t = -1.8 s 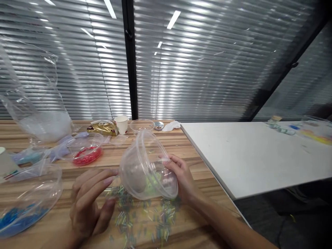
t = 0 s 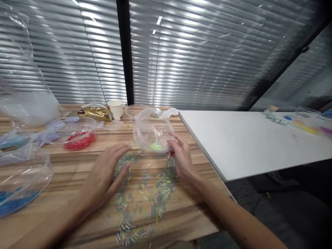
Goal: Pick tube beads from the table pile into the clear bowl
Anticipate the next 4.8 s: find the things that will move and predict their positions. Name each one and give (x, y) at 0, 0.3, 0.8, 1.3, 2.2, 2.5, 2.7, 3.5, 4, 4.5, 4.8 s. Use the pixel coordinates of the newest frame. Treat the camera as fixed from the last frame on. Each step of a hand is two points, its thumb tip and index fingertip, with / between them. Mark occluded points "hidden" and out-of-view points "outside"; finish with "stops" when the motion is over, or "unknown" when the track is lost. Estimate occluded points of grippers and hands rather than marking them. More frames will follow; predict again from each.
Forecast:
clear plastic bowl with green beads: (154, 131) (163, 124) (155, 127) (160, 122) (156, 129) (155, 132) (156, 131) (161, 133) (166, 128) (162, 129) (159, 131)
pile of mixed tube beads: (141, 194) (141, 179) (141, 174) (145, 173) (136, 176) (133, 176) (134, 173) (135, 175) (146, 180) stops
left hand: (128, 166)/(133, 149) (145, 224)/(165, 204) (156, 241)/(167, 229) (147, 187)/(160, 171) (177, 192)/(174, 168) (175, 187)/(170, 164) (171, 182)/(166, 161) (175, 191)/(171, 167) (129, 161)/(136, 167) (128, 164)/(138, 163) (122, 162)/(137, 161)
right hand: (168, 140)/(167, 132) (169, 137)/(172, 129) (170, 136)/(170, 129) (174, 133)/(175, 125) (172, 138)/(173, 123) (171, 138)/(171, 124) (173, 136)/(172, 125) (178, 133)/(178, 126) (182, 131)/(183, 125) (180, 131)/(179, 123) (178, 133)/(176, 124)

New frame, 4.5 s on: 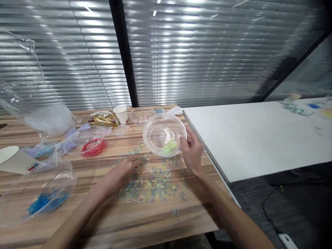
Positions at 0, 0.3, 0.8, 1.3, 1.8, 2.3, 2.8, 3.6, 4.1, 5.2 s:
clear plastic bowl with green beads: (164, 136) (162, 138) (160, 139) (160, 142) (159, 141) (158, 143) (157, 145) (159, 144) (158, 143) (163, 143)
left hand: (136, 169)/(145, 167) (131, 167)/(144, 165) (134, 164)/(140, 167) (135, 163)/(138, 168) (150, 169)/(155, 168) (149, 168)/(153, 170) (148, 167)/(151, 169) (145, 164)/(149, 165) stops
right hand: (182, 138)/(182, 129) (180, 140)/(178, 130) (178, 141)/(176, 131) (176, 142)/(174, 132) (177, 141)/(175, 130) (176, 142)/(173, 132) (176, 143)/(172, 134) (177, 143)/(175, 136) (176, 143)/(175, 136) (180, 143)/(178, 135)

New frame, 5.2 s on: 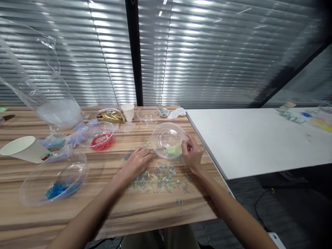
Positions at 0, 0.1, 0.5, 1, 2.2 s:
clear plastic bowl with green beads: (169, 140) (170, 140) (170, 140) (168, 142) (161, 148)
left hand: (152, 157)/(155, 159) (154, 158)/(156, 161) (152, 156)/(156, 159) (140, 186)/(146, 181) (136, 198)/(142, 187)
right hand: (185, 141)/(184, 134) (185, 141)/(183, 134) (186, 141)/(184, 134) (185, 142)/(182, 135) (178, 144)/(176, 139)

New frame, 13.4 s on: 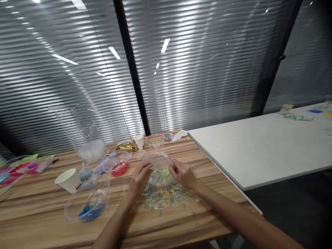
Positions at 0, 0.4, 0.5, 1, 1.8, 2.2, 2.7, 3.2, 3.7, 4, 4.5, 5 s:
clear plastic bowl with green beads: (159, 170) (172, 153) (172, 154) (173, 155) (171, 154) (170, 155) (169, 155) (167, 157) stops
left hand: (152, 169)/(153, 166) (149, 171)/(150, 170) (149, 171)/(150, 171) (149, 171)/(148, 171) (152, 173)/(151, 173) stops
right hand: (171, 165)/(166, 155) (185, 152)/(183, 146) (185, 152)/(183, 146) (184, 151)/(183, 146) (182, 152)/(180, 148) (182, 153)/(180, 148) (180, 154)/(176, 152) (179, 154)/(175, 156) (179, 154)/(176, 158) stops

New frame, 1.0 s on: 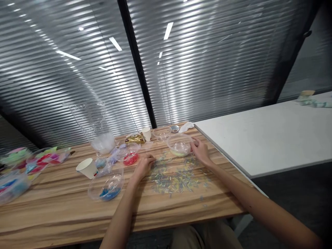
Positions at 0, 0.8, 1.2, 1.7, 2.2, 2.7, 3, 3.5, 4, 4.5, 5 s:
clear plastic bowl with green beads: (180, 145) (178, 145) (178, 145) (176, 146) (174, 147) (174, 148) (174, 147) (174, 147) (173, 146) stops
right hand: (191, 142)/(190, 137) (189, 143)/(187, 139) (189, 143)/(187, 139) (187, 144)/(183, 142) (186, 144)/(182, 147) (186, 145)/(183, 148) (186, 145)/(183, 148) (186, 145)/(184, 149) (185, 146)/(182, 150) stops

